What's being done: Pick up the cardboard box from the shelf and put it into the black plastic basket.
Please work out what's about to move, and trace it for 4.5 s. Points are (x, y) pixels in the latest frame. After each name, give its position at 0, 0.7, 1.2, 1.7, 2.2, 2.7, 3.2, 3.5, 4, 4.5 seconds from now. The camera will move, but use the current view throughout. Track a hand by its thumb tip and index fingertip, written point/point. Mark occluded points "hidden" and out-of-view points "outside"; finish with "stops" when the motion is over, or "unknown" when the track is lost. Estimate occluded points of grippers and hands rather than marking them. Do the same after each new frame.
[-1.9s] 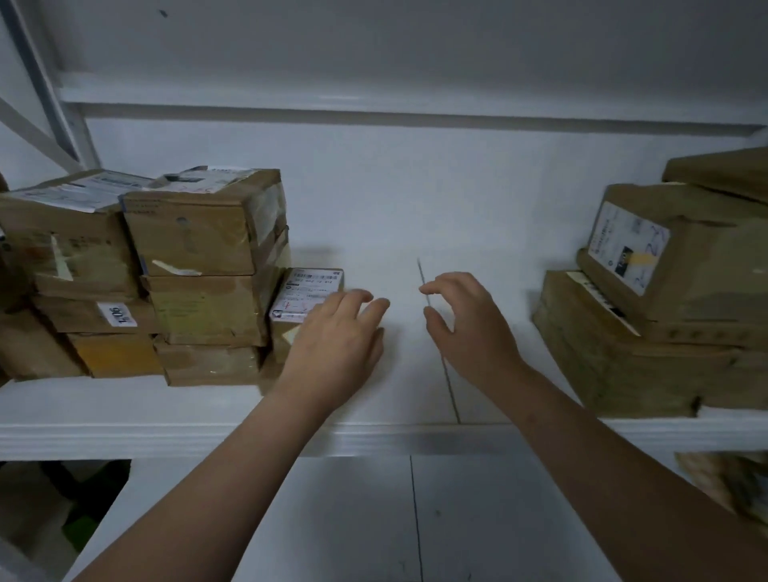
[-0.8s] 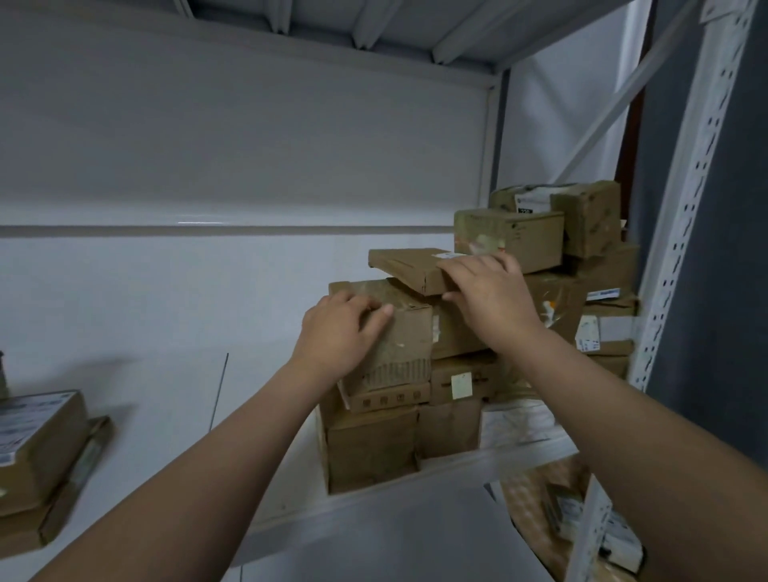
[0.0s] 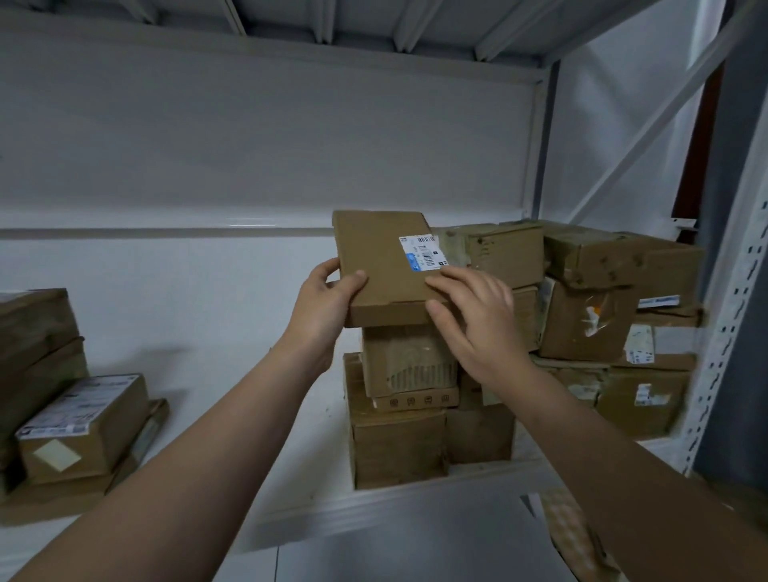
flat plain cardboard box with blue and white label: (390, 264) (353, 278) (307, 310) (234, 439) (204, 484) (199, 396) (111, 313) (2, 281) outside outside
left hand: (363, 268)/(346, 255) (251, 287)/(225, 242) (177, 428)/(159, 354) outside/(7, 435) outside outside outside outside outside outside
right hand: (430, 296)/(427, 276) (411, 295)/(438, 279) (334, 339)/(358, 313) (212, 371)/(227, 417) (138, 406)/(150, 462) (41, 362)/(134, 349) outside outside outside outside

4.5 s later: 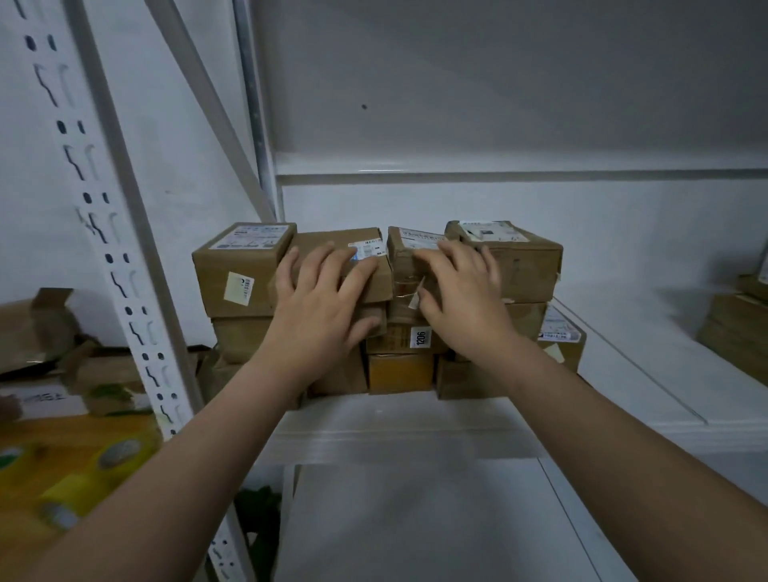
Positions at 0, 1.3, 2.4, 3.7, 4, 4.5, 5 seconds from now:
cardboard box marked 2-2-3: hidden outside outside (729, 340) (677, 346) (629, 335) (628, 327)
left hand: (376, 318)/(364, 264) outside outside outside/(746, 304) (652, 358)/(667, 319) (630, 358)/(624, 331) (764, 322)/(725, 309)
right hand: (424, 283)/(415, 242) outside outside (754, 304)/(744, 280) (707, 356)/(699, 316) (651, 349)/(641, 320) outside

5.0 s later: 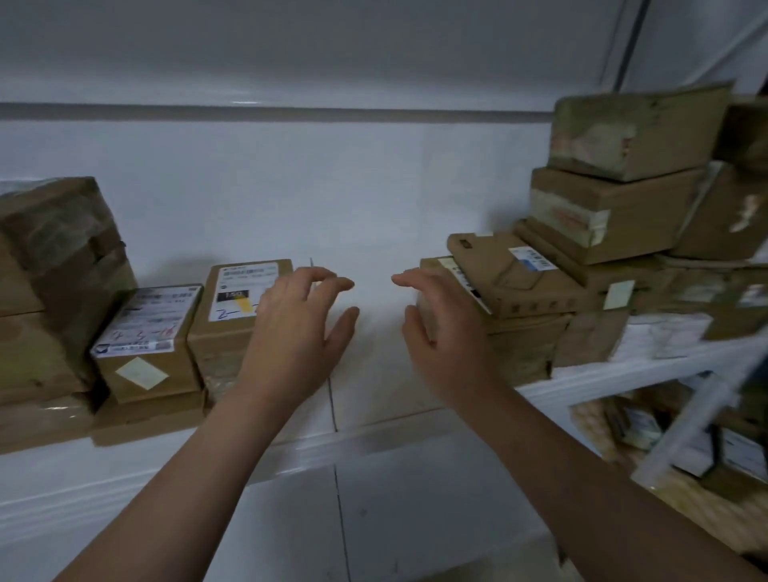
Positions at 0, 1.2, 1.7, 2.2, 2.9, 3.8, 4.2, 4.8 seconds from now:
flat cardboard box with phone outline print: (514, 274) (544, 277) (533, 268) (455, 298) (339, 398) (280, 464) (181, 304) (232, 289)
left hand: (353, 309)/(344, 290) (565, 315)/(567, 273) (466, 300)/(492, 257) (352, 370)/(370, 330) (236, 458)/(189, 412) (175, 501)/(157, 462) (120, 425)/(101, 354) (228, 349)/(243, 302)
right hand: (411, 304)/(396, 276) (608, 340)/(599, 300) (624, 330)/(605, 299) (523, 289)/(529, 258) (447, 388)/(446, 362) (405, 332)/(404, 364) (347, 281)/(339, 268) (291, 371)/(290, 324)

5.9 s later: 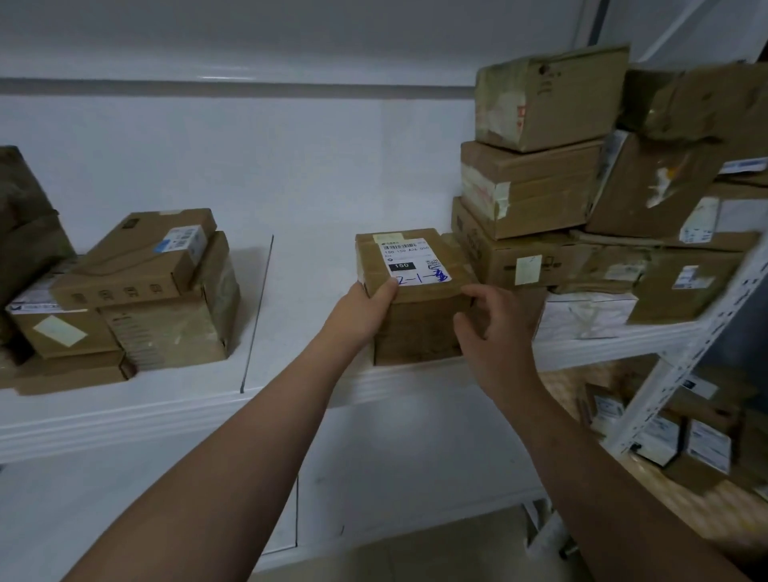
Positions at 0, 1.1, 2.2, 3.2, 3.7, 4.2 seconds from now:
cardboard box marked 2-1-5 with sticky note: (415, 294) (306, 320) (379, 517) hidden hidden hidden
left hand: (395, 272)/(376, 283) (247, 338)/(238, 297) (311, 521)/(312, 466) unknown
right hand: (457, 313)/(460, 287) (358, 337)/(377, 289) (442, 558)/(438, 519) unknown

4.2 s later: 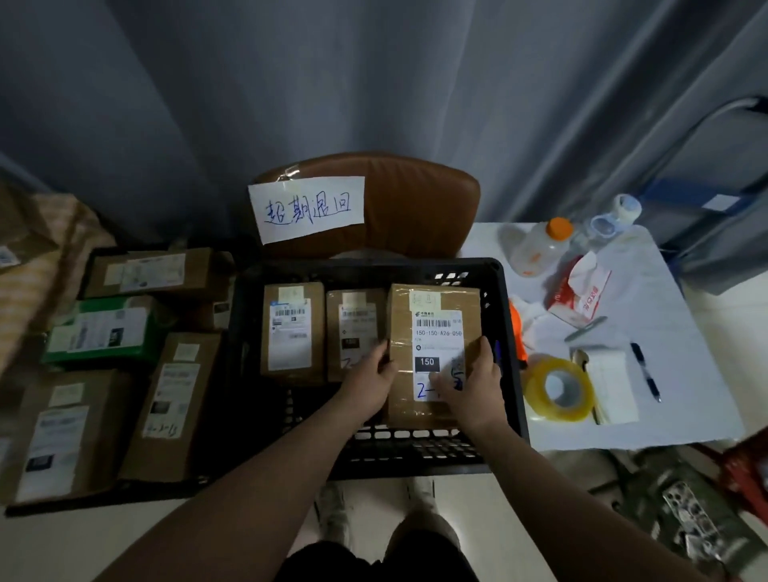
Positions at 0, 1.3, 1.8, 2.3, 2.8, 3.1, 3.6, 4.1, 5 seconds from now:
cardboard box marked 2-1-5 with sticky note: (434, 354) (428, 322) (428, 322) hidden hidden hidden hidden hidden hidden
left hand: (398, 357)/(390, 333) (351, 380)/(334, 364) outside unknown
right hand: (432, 373)/(485, 335) (409, 343)/(403, 314) (107, 508)/(92, 464) outside unknown

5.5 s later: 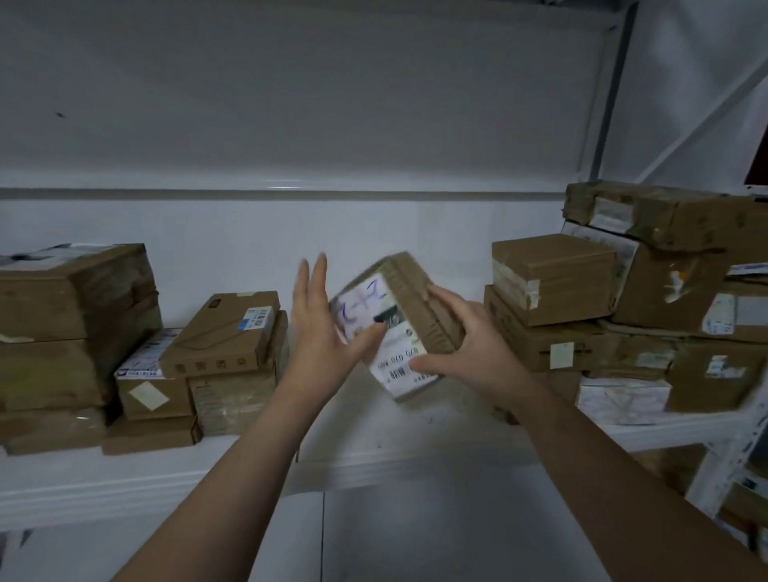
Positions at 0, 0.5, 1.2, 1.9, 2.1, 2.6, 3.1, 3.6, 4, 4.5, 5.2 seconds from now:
small taped cardboard box labelled 070: (396, 324) (355, 297) (346, 318) (234, 288) (255, 296) (260, 294) (234, 295) stops
plain cardboard box with pale tape: (553, 278) (553, 278) (553, 278) (553, 278) (553, 278) (553, 278) (553, 278) (553, 278) (556, 279) (528, 257) (492, 257)
left hand: (386, 326)/(328, 250) (333, 314)/(303, 306) (340, 387)/(306, 357) (189, 324)/(163, 267) (211, 342)/(179, 270) (209, 333)/(179, 267) (284, 301)/(278, 248) (505, 343)/(493, 290) (576, 309)/(550, 227) (546, 290)/(519, 245) (498, 288)/(483, 271)
right hand: (410, 362)/(424, 282) (407, 310)/(453, 262) (374, 346)/(402, 337) (207, 315)/(249, 264) (232, 324)/(266, 280) (235, 321)/(275, 282) (332, 302)/(345, 273) (576, 332)/(572, 316) (620, 318)/(616, 295) (619, 284)/(623, 265) (583, 287)/(565, 261)

